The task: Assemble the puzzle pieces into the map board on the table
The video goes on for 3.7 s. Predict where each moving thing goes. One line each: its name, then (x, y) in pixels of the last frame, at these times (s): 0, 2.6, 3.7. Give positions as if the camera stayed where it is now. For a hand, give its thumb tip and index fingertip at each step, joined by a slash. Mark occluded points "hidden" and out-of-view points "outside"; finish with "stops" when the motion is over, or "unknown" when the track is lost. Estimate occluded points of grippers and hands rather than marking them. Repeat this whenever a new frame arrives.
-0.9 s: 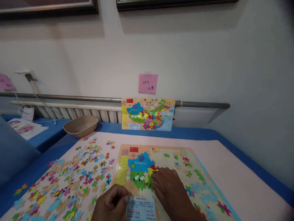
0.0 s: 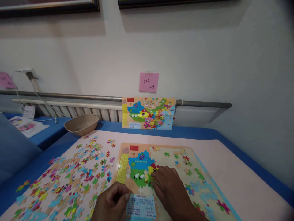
green puzzle piece: (151, 179) (151, 179) (138, 208)
right hand: (154, 180)/(151, 181) (154, 182)/(152, 183) (143, 206)/(142, 205)

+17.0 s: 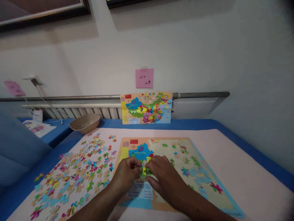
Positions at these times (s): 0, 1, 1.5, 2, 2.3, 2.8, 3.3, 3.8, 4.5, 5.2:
yellow-green puzzle piece: (143, 169) (149, 163) stops
left hand: (143, 168)/(140, 167) (125, 184)/(125, 191) stops
right hand: (148, 178)/(146, 172) (149, 165)/(149, 165) (149, 166)/(150, 166) (147, 166)/(148, 166) (147, 165)/(147, 166) (147, 165)/(147, 166) (153, 166)/(145, 166) (156, 171)/(143, 165) (155, 171)/(144, 166) (157, 172)/(146, 169)

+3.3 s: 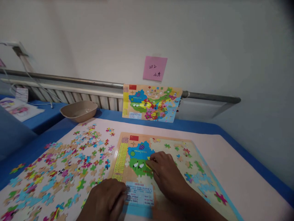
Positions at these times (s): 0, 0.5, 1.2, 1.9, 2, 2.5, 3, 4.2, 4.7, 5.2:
left hand: (124, 190)/(126, 195) (123, 190)/(126, 195) (124, 191)/(126, 196) (123, 189)/(124, 195) (123, 189)/(124, 196) (124, 190)/(124, 195) (124, 189)/(124, 196) (124, 190)/(123, 194) (116, 178)/(114, 185) (98, 170)/(97, 180)
right hand: (155, 168)/(146, 167) (157, 174)/(144, 165) (156, 173)/(145, 166) (159, 175)/(147, 170) (159, 174)/(147, 170) (162, 161)/(157, 162) (166, 167)/(162, 164) (164, 164)/(162, 166) (163, 164)/(160, 165) (162, 162)/(159, 165)

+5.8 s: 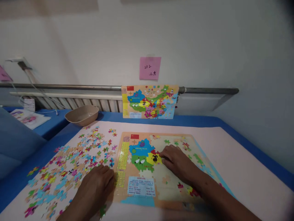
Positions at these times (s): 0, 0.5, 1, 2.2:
left hand: (115, 176)/(111, 186) (109, 171)/(105, 180) unknown
right hand: (163, 158)/(160, 160) (164, 159)/(161, 161) (188, 144)/(187, 147) (198, 144)/(197, 148)

